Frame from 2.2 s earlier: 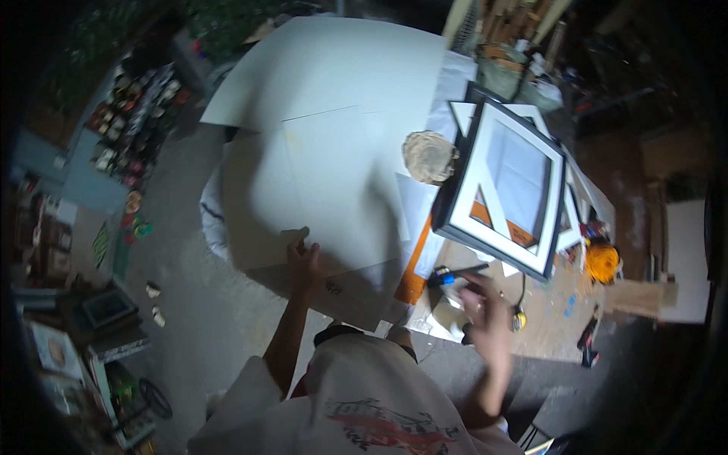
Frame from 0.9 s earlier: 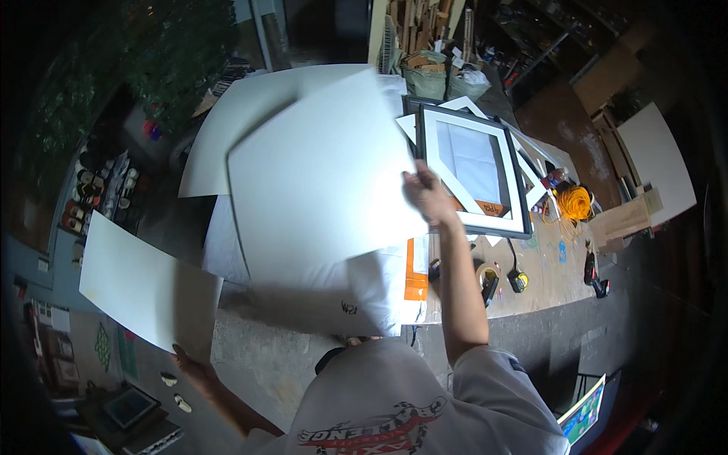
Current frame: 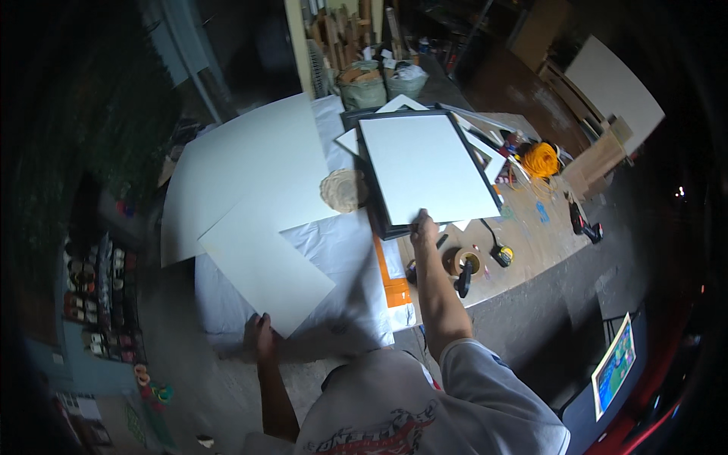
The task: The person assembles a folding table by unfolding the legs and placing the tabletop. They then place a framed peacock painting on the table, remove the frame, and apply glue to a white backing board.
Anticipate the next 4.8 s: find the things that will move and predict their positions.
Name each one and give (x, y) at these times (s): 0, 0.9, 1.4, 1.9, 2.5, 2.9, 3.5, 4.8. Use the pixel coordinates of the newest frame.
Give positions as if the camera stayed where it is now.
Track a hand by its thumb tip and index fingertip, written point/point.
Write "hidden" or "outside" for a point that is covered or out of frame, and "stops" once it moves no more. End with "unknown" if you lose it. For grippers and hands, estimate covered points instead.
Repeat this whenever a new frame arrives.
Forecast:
large white backing board: (427, 167) (658, 318) (637, 363) (641, 312) (654, 268) (643, 266) (632, 249) (611, 264)
peacock painting: (614, 366) (614, 366) (614, 366) (614, 366) (630, 334) (621, 333) stops
left hand: (264, 317)/(259, 316) (482, 309)/(497, 272) (581, 344)/(586, 328) (598, 302)/(599, 292) (621, 254)/(619, 247) (613, 244)/(613, 240) (598, 239)/(596, 234) (568, 248)/(572, 247)
right hand: (421, 207)/(422, 208) (572, 360)/(574, 334) (568, 399)/(565, 388) (586, 374)/(582, 371) (603, 349)/(601, 350) (596, 352)/(596, 353) (597, 354)/(597, 354) (598, 344)/(597, 344)

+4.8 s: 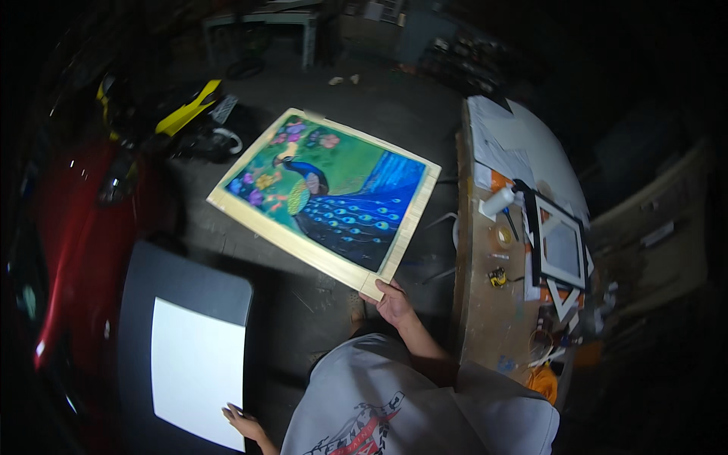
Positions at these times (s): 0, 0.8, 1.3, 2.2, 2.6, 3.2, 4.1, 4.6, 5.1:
large white backing board: (199, 371) (268, 419) stops
peacock painting: (326, 196) (442, 102) (499, 126) (507, 131) stops
white spray bottle with black trigger: (498, 201) (498, 201) (498, 201) (498, 201) (500, 184) (500, 158) (513, 181) stops
small white card: (486, 210) (486, 210) (486, 210) (486, 210) (486, 210) (470, 202) (478, 262) (494, 296) (497, 286)
left hand: (241, 413)/(227, 404) (300, 318)/(298, 322) (297, 201)/(295, 207) (438, 203)/(437, 205) (468, 200)/(474, 182) (465, 179)/(473, 170) (457, 196)/(462, 190) (470, 288)/(475, 291) (483, 286)/(482, 286)
right hand: (379, 281)/(372, 271) (445, 176)/(443, 169) (478, 155)/(480, 154) (410, 265)/(406, 270) (448, 275)/(447, 279) (453, 207)/(467, 215) (457, 278)/(457, 280) (478, 316)/(477, 313) (509, 343)/(508, 349)

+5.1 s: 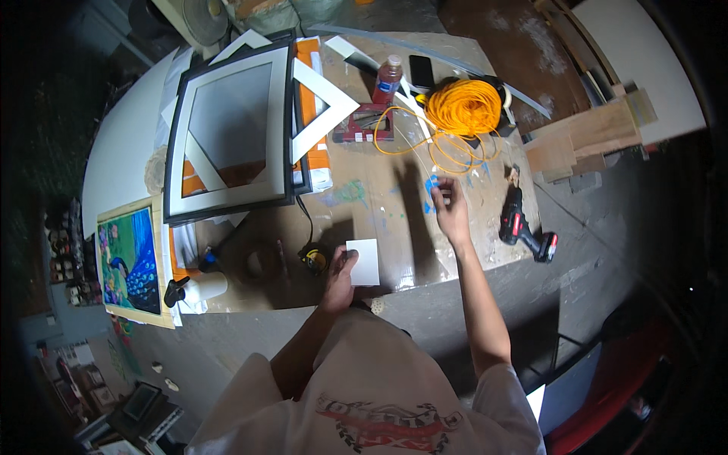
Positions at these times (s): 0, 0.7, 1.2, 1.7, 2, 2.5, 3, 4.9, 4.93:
small white card: (363, 262) (337, 259) (363, 217) (468, 239) (491, 307) (499, 348) (501, 340) (535, 345) (535, 346)
plastic bottle of amber glue: (387, 82) (399, 80) (502, 166) (515, 367) (496, 413) (478, 414) (493, 413) (475, 427) (471, 428)
left hand: (359, 258)/(357, 253) (335, 269)/(331, 259) (343, 216)/(345, 206) (478, 216)/(480, 223) (491, 305)/(485, 306) (497, 348)/(492, 346) (495, 343)/(491, 340) (501, 358)/(523, 355) (502, 358)/(524, 355)
right hand: (433, 189)/(439, 181) (392, 90)/(408, 77) (446, 173)/(473, 160) (486, 338)/(495, 352) (478, 394)/(476, 398) (471, 406)/(459, 413) (483, 404)/(480, 410) (461, 425)/(461, 430) (458, 426)/(458, 431)

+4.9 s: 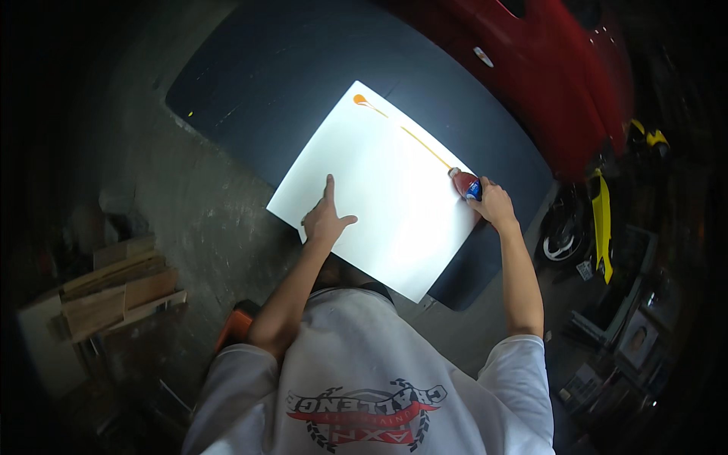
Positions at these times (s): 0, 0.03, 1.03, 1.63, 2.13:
small white card: (304, 237) (303, 234) (322, 230) (200, 224) (185, 198)
plastic bottle of amber glue: (470, 187) (473, 191) (413, 244) (326, 200) (256, 75)
left hand: (353, 220)/(327, 176) (352, 219)/(325, 175) (344, 203)/(326, 180) (190, 204)/(202, 213) (169, 202)/(168, 198)
right hand: (472, 199)/(481, 180) (475, 203)/(484, 184) (404, 252)/(422, 237) (308, 202)/(342, 181) (241, 85)/(270, 62)

